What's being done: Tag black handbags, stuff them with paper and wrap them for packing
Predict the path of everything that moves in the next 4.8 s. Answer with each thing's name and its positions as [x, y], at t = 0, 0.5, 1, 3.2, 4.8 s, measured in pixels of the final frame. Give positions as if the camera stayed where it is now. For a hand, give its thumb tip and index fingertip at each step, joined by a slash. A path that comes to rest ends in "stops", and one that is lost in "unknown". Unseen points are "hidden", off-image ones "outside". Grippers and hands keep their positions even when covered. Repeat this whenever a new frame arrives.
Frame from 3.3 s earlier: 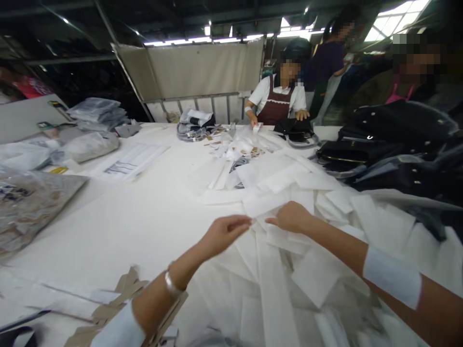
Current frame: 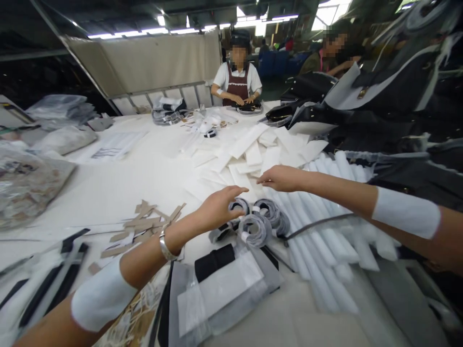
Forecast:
black handbag with white wrapping: [217, 294] [224, 324] [224, 329] hidden hidden
rolled strap in plastic: [238, 208] [222, 239] [222, 239] hidden hidden
left hand: [243, 215]/[249, 194] [194, 274]/[190, 267] [179, 275]/[176, 264] unknown
right hand: [263, 184]/[258, 185] [270, 301]/[270, 264] [271, 289]/[274, 260] outside unknown

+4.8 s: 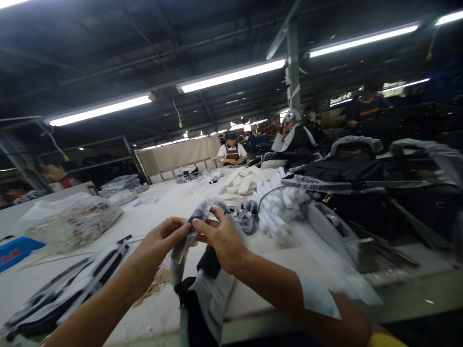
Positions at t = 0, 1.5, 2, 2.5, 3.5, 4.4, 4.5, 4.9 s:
black handbag with white wrapping: [205, 289] hidden hidden [211, 275] [210, 273] [202, 287] [204, 287] [207, 278]
brown and white cardboard strip: hidden [365, 233] [372, 212] [277, 225] hidden [194, 218] stops
right hand: [194, 219]/[204, 208] [377, 239]/[382, 244] [383, 223]/[376, 230] [288, 236]/[289, 243] [203, 232]/[210, 241] [215, 228]/[205, 230] [211, 227]/[204, 231] [206, 226]/[201, 229]

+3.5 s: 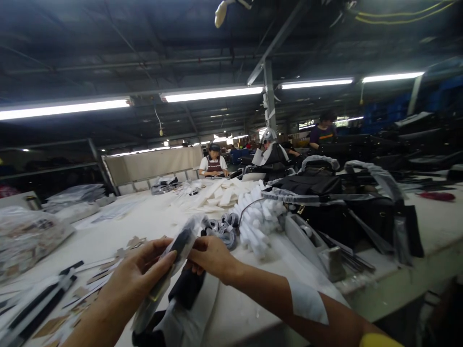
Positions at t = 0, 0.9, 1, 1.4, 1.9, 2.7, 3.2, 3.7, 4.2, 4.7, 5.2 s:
black handbag with white wrapping: [184, 304] [173, 323] [176, 323] [181, 310] [174, 326] [171, 336] [172, 339] [177, 336] [174, 342] [192, 309] [181, 320]
brown and white cardboard strip: hidden [169, 236] [172, 236] [172, 236] hidden hidden [187, 253] [183, 248] [182, 249] [182, 248] [169, 251]
left hand: [178, 249]/[175, 242] [180, 258]/[181, 247] [180, 257]/[182, 247] [177, 248]/[162, 228] [182, 252]/[179, 235] [180, 254]/[179, 241] [183, 257]/[181, 242] [185, 258]/[184, 245] [181, 254]/[181, 248] [176, 260]/[182, 247] [167, 250]/[165, 250]
right hand: [179, 252]/[187, 263] [193, 247]/[182, 250] [188, 246]/[180, 252] [183, 245]/[176, 249] [186, 246]/[179, 249] [187, 260]/[181, 246] [188, 252]/[184, 243] [190, 246]/[186, 244] [189, 250]/[186, 253] [187, 249]/[183, 243] [191, 252]/[182, 248]

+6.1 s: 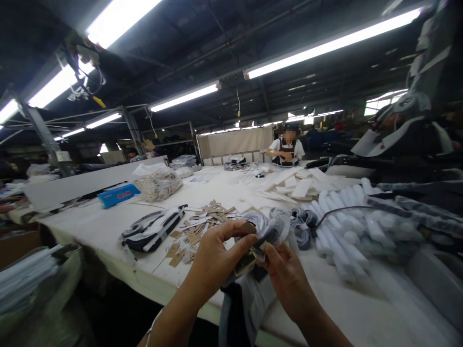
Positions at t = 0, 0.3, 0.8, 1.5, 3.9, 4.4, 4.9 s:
black handbag with white wrapping: [248, 297] [250, 300] [256, 298] [270, 301] hidden hidden hidden
brown and white cardboard strip: [258, 251] [254, 236] [256, 242] [263, 252] hidden hidden hidden
left hand: [255, 239]/[257, 234] [251, 243]/[258, 237] [255, 245]/[260, 239] [261, 262]/[265, 246] unknown
right hand: [266, 244]/[258, 243] [263, 248]/[257, 243] [267, 243]/[260, 235] [264, 249]/[262, 234] outside outside outside

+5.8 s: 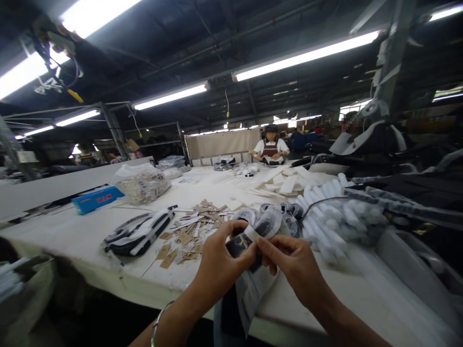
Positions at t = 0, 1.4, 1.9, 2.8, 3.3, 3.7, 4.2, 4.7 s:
black handbag with white wrapping: [250, 284] [251, 281] [258, 291] [257, 266] stops
brown and white cardboard strip: [251, 233] [254, 236] [259, 240] [244, 214] [244, 214] [244, 214] hidden hidden
brown and white hang tag with string: hidden hidden hidden hidden hidden [179, 251] [182, 215] [224, 201]
left hand: [252, 245]/[248, 229] [255, 246]/[249, 234] [259, 252]/[254, 234] [222, 274]/[217, 243] [218, 254]/[229, 247] [183, 237]/[181, 236] [191, 194]/[191, 199] [229, 168]/[228, 175]
right hand: [258, 240]/[259, 256] [265, 240]/[270, 244] [269, 240]/[267, 219] [276, 250]/[276, 235] [279, 261]/[277, 243] [278, 266]/[274, 246] [256, 225]/[245, 211] [221, 204]/[218, 191]

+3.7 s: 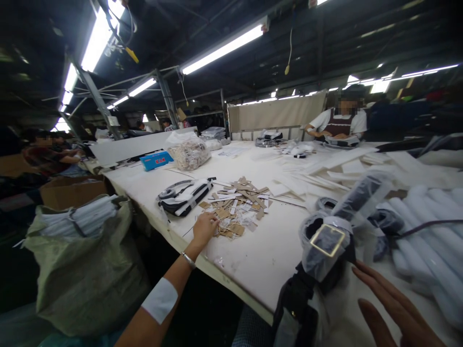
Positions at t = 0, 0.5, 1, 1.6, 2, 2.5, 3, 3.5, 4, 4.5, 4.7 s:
black handbag with white wrapping: [318, 294] [318, 294] [318, 294] [318, 294] [318, 294] [318, 294] [318, 294] [318, 294] [318, 294] [318, 294] [316, 307]
brown and white hang tag with string: [216, 226] [225, 196] [295, 195] [265, 164] [270, 174] [304, 170] [373, 207] hidden outside outside [379, 330]
left hand: [221, 213]/[218, 211] [239, 172]/[237, 178] [338, 134]/[314, 150] [263, 165]/[259, 167] [256, 174]/[252, 178] [271, 125]/[274, 120] unknown
right hand: [357, 303]/[353, 271] [379, 265]/[370, 237] [288, 197]/[279, 174] [274, 169]/[267, 168] [275, 168]/[271, 173] [317, 170]/[306, 173] [400, 225]/[373, 213] outside outside/[436, 283] [363, 294]/[337, 279] [339, 281]/[312, 257]

